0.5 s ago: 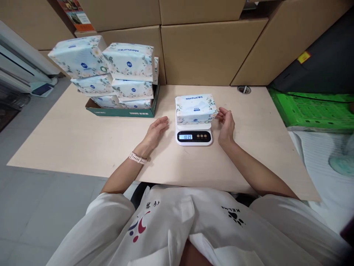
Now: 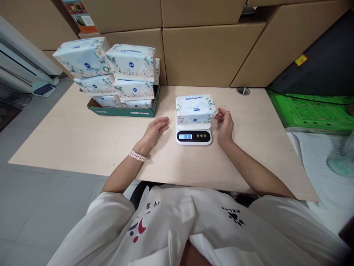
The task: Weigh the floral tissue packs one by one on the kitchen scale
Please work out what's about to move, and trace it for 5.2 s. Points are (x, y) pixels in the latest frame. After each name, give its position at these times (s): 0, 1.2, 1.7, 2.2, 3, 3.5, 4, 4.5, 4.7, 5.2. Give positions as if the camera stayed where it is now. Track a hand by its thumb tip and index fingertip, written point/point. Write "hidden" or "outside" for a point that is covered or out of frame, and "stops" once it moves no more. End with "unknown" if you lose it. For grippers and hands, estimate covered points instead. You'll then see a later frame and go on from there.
floral tissue pack: (196, 109) (196, 109) (196, 109) (190, 111) (127, 123) stops
floral tissue pack: (131, 62) (131, 62) (131, 62) (131, 62) (131, 62) (132, 64) (188, 99) (194, 110) stops
left hand: (166, 122)/(167, 119) (172, 125)/(174, 117) (175, 126)/(176, 117) (175, 123)/(178, 114) (109, 121)/(98, 118) (110, 59)/(109, 67) (174, 117)/(171, 104) (172, 121)/(168, 112) (163, 119)/(165, 116) (164, 120)/(166, 117)
right hand: (229, 110)/(217, 110) (224, 113)/(213, 109) (220, 114)/(214, 105) (206, 116)/(205, 107) (139, 123)/(143, 109) (142, 59)/(154, 57) (206, 106)/(206, 89) (227, 116)/(220, 110) (230, 114)/(221, 111) (229, 114)/(218, 113)

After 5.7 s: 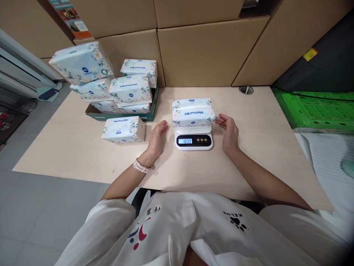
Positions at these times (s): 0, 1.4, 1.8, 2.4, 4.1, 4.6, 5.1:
floral tissue pack: (123, 129) (123, 129) (123, 129) (123, 129) (193, 110) stops
floral tissue pack: (193, 112) (193, 112) (255, 92) (279, 97) stops
left hand: (163, 125)/(166, 122) (169, 116)/(178, 117) unknown
right hand: (231, 116)/(218, 115) (220, 119)/(211, 115) (282, 95)/(271, 94) unknown

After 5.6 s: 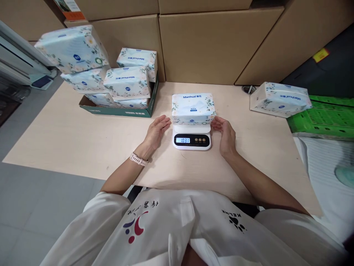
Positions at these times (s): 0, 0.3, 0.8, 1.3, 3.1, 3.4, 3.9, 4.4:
floral tissue pack: (193, 108) (193, 108) (197, 107) (238, 100) (240, 91) stops
floral tissue pack: (127, 83) (127, 83) (127, 83) (127, 83) (185, 95) (194, 109) stops
left hand: (167, 122)/(166, 117) (167, 123)/(166, 119) (179, 110)/(184, 106) (226, 92)/(226, 96) (165, 116)/(168, 102) (178, 123)/(180, 111) (160, 118)/(163, 117) (160, 120)/(164, 118)
right hand: (225, 119)/(214, 118) (225, 119)/(213, 118) (219, 112)/(215, 101) (247, 97)/(254, 88) unknown

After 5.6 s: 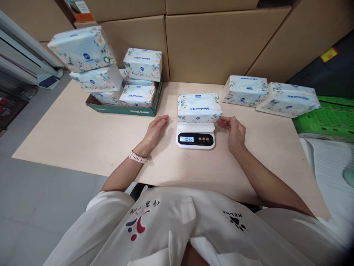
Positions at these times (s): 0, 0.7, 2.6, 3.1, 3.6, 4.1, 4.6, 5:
floral tissue pack: (199, 108) (199, 108) (321, 81) (310, 76) stops
left hand: (166, 119)/(168, 118) (166, 120)/(168, 118) (287, 103)/(285, 88) (218, 95)/(227, 84) (115, 105)/(116, 101) (121, 103)/(121, 99) (126, 102)/(124, 99) (126, 102)/(127, 99)

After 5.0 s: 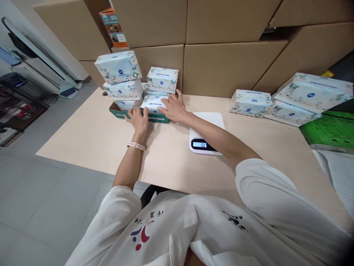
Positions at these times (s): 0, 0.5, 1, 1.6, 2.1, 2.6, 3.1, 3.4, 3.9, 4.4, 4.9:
floral tissue pack: (154, 104) (155, 105) (155, 95) (217, 105) (212, 115) stops
left hand: (145, 108)/(145, 107) (145, 109)/(145, 109) (148, 103)/(141, 95) (200, 131)/(195, 110) (201, 130)/(195, 117) (180, 121)/(180, 120) (181, 124)/(180, 122) stops
right hand: (155, 105)/(161, 101) (156, 103)/(162, 101) (162, 102)/(164, 94) (233, 113)/(229, 104) (228, 118)/(222, 114) (245, 120)/(236, 119) (245, 118)/(230, 122) (246, 117)/(229, 123) (246, 118)/(229, 124) stops

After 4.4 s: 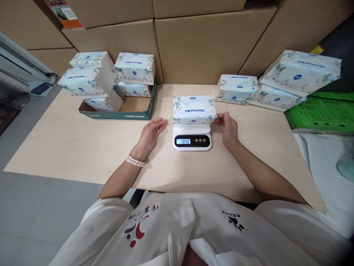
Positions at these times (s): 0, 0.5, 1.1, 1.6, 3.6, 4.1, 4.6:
floral tissue pack: (194, 110) (194, 110) (194, 110) (194, 109) (247, 69) stops
floral tissue pack: (85, 81) (85, 81) (85, 81) (85, 81) (86, 81) (181, 87) (193, 111)
left hand: (161, 122)/(161, 119) (161, 122)/(161, 120) (162, 121)/(163, 119) (176, 118)/(178, 102) (39, 63)/(71, 65) (147, 106)/(155, 79) (174, 123)/(172, 105)
right hand: (228, 108)/(212, 116) (228, 108)/(213, 119) (228, 110)/(215, 118) (213, 119)/(213, 105) unknown

